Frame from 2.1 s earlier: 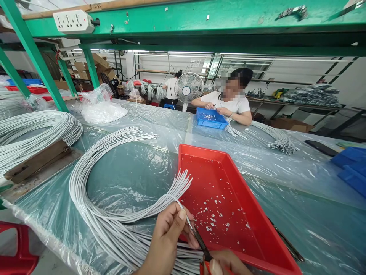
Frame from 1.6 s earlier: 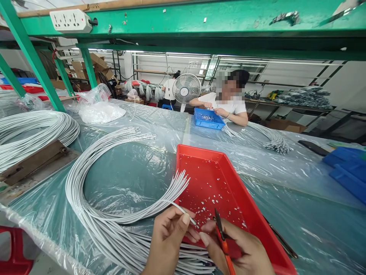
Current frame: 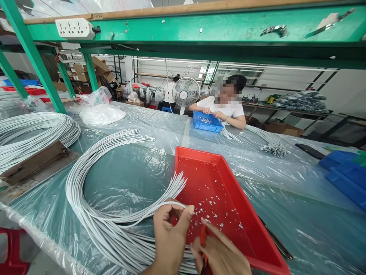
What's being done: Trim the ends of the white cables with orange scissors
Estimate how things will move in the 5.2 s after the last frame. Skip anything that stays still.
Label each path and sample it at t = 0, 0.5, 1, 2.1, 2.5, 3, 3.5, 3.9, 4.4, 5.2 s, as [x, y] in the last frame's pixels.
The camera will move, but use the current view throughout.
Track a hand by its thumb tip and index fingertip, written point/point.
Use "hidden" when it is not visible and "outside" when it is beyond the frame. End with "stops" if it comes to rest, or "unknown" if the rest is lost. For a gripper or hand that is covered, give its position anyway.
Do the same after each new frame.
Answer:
orange-handled scissors: [204, 246] [222, 212] [222, 219] [221, 228] [217, 223] [215, 225] [211, 237] [216, 200] [217, 197] [195, 195]
white cable: [168, 202] [173, 206] [174, 211] [190, 211] [191, 212] [194, 215] [196, 217] [192, 213] hidden hidden
left hand: [194, 207]/[190, 219] [195, 201]/[194, 215] [195, 202]/[198, 211] [196, 214]/[207, 216] [197, 215]/[211, 234] [197, 219]/[204, 241] [198, 215]/[207, 237] [194, 210]/[204, 215] unknown
right hand: [207, 247]/[196, 251] [220, 205]/[224, 215] [210, 205]/[205, 202] [198, 214]/[196, 214] [203, 215]/[199, 210] [205, 214]/[208, 222] [204, 232]/[205, 238] [221, 201]/[217, 199] [213, 196]/[222, 205] [186, 185]/[189, 193]

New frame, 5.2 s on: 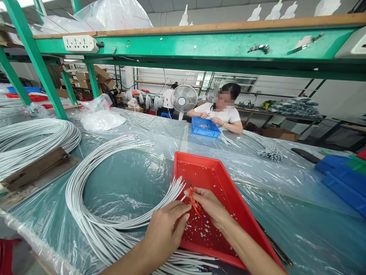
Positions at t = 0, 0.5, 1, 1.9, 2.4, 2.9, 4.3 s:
orange-handled scissors: [193, 200] [214, 222] [210, 235] [211, 237] [212, 238] [211, 237] [215, 232]
white cable: [182, 199] [188, 212] [191, 218] [192, 223] [191, 223] [188, 218] [189, 219]
left hand: [187, 216]/[197, 209] [192, 214]/[197, 215] [192, 220]/[197, 225] [195, 224]/[200, 235] [191, 225]/[197, 241] [186, 226]/[192, 223] [189, 217]/[197, 237]
right hand: [184, 190]/[188, 198] [200, 216]/[207, 216] [196, 235]/[221, 242] [198, 235]/[225, 245] [198, 237]/[224, 251] [196, 236]/[222, 249] [191, 224]/[186, 220]

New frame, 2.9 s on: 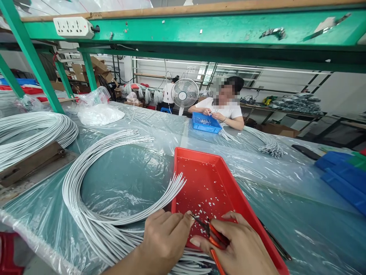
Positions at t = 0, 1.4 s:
left hand: [188, 224]/[194, 221] [192, 216]/[199, 236]
right hand: [197, 233]/[225, 247] [193, 222]/[188, 218]

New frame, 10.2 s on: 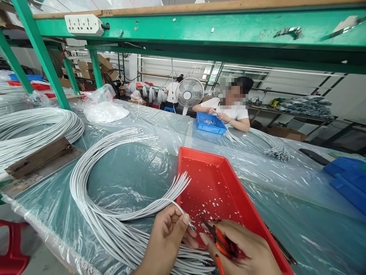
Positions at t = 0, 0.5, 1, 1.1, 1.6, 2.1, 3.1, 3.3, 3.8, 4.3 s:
orange-handled scissors: [218, 241] [206, 239] [201, 237] [201, 234] [211, 206] [216, 228] [218, 203] [220, 204] [213, 204] hidden
left hand: [191, 213]/[192, 227] [193, 213]/[189, 227] [196, 215]/[191, 230] [195, 215]/[194, 230] [191, 211]/[197, 222] [191, 212]/[200, 222] [193, 205]/[186, 224] [194, 204]/[186, 223] unknown
right hand: [207, 234]/[214, 248] [211, 231]/[208, 242] [210, 231]/[208, 246] [209, 229]/[207, 240] [210, 209]/[211, 211] [195, 230]/[197, 237] [216, 207]/[220, 212] [218, 207]/[219, 209] [205, 201]/[213, 212] unknown

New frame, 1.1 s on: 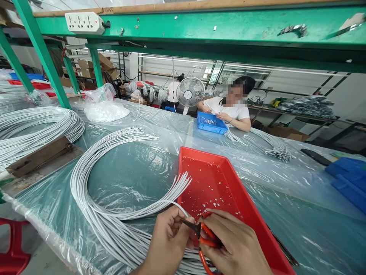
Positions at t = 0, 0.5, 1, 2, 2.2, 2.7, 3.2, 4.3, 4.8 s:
orange-handled scissors: [203, 235] [212, 207] [218, 228] [219, 204] [222, 205] [215, 205] hidden [222, 236] [223, 239]
left hand: [197, 215]/[196, 231] [192, 211]/[198, 223] [193, 212]/[202, 223] [195, 206]/[187, 224] [195, 205]/[188, 224] unknown
right hand: [211, 230]/[209, 241] [212, 210]/[213, 212] [196, 231]/[198, 238] [217, 208]/[221, 213] [219, 208]/[220, 209] [207, 201]/[214, 213] unknown

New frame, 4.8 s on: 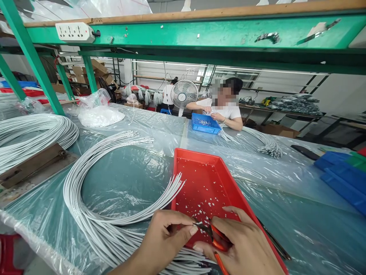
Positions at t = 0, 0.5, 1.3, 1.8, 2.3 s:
left hand: [197, 226]/[202, 237] [192, 227]/[200, 241] [184, 232]/[196, 227] [195, 229]/[199, 239] [193, 221]/[198, 246]
right hand: [200, 236]/[225, 247] [200, 237]/[223, 249] [197, 240]/[220, 251] [195, 243]/[222, 252] [199, 225]/[206, 238]

